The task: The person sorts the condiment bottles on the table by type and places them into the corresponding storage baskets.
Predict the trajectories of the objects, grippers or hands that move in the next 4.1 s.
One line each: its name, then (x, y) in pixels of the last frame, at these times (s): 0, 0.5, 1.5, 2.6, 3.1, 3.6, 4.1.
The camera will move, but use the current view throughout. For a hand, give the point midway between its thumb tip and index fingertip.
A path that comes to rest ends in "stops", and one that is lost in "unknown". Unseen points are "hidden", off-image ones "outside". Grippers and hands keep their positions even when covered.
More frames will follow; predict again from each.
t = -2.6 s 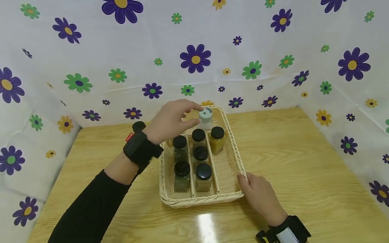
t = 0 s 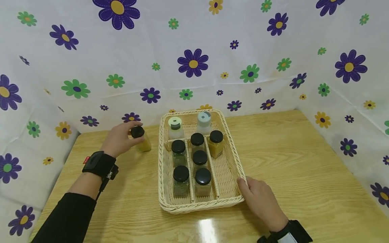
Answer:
black-lidded jar of yellow spice: (141, 139) (140, 140) (133, 138) (135, 137) (162, 153) (202, 156) (224, 168)
left hand: (141, 131) (141, 131) (137, 129) (145, 124) (171, 130) (205, 141) (225, 158)

